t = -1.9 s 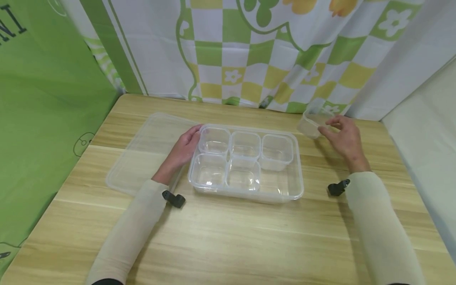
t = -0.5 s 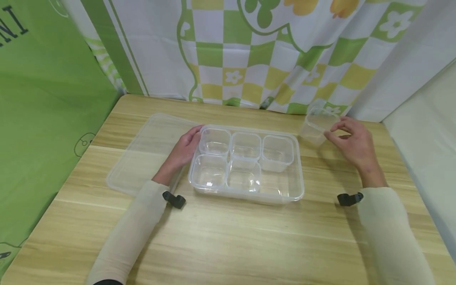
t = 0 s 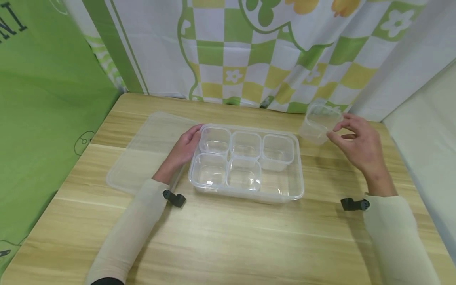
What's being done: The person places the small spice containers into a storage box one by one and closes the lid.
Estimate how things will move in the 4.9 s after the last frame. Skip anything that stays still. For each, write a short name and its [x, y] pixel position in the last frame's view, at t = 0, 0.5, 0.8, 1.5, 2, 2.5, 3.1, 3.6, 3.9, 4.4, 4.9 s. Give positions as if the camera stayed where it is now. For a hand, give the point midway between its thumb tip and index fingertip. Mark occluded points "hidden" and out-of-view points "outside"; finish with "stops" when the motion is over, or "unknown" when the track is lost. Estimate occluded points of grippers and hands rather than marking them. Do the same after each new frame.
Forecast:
small clear plastic container: [320, 123] [320, 127] [320, 133] [297, 152] [288, 161] [287, 166] [282, 172] [281, 175] stops
right hand: [334, 134] [336, 142] [335, 149] [317, 169] [308, 178] [306, 182] [303, 188] [300, 188] [297, 189] stops

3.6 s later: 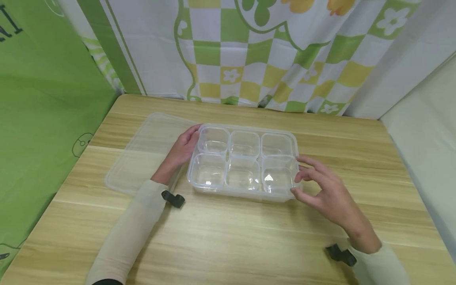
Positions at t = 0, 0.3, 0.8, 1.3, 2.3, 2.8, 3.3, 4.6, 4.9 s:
left hand: [206, 128] [206, 128] [205, 128] [205, 128] [205, 127] [184, 133] [156, 134] [138, 141] [140, 142]
right hand: [299, 186] [296, 187] [294, 187] [294, 188] [297, 149] [298, 145] stops

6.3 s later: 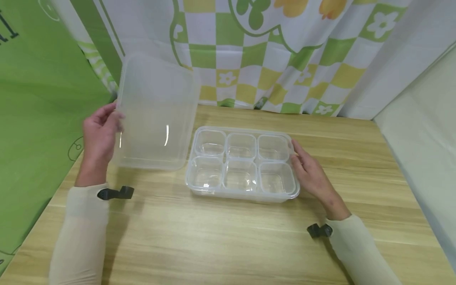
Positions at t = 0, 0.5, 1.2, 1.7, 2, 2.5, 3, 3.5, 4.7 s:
translucent rectangular box lid: [156, 113] [167, 103] [211, 116] [223, 128] [228, 134] [233, 138] [244, 142] [243, 149] [244, 157]
left hand: [127, 108] [137, 108] [180, 132] [210, 156] [223, 166] [230, 170] [208, 142] [189, 124] [197, 129]
right hand: [294, 146] [293, 146] [290, 143] [288, 135] [289, 133] [289, 135] [298, 140] [298, 145] [298, 147]

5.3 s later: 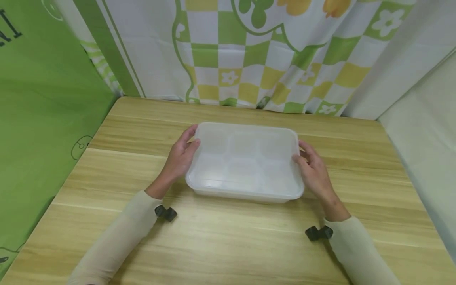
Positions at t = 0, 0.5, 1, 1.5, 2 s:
right hand: [298, 147] [296, 146] [300, 139] [297, 137] [296, 137]

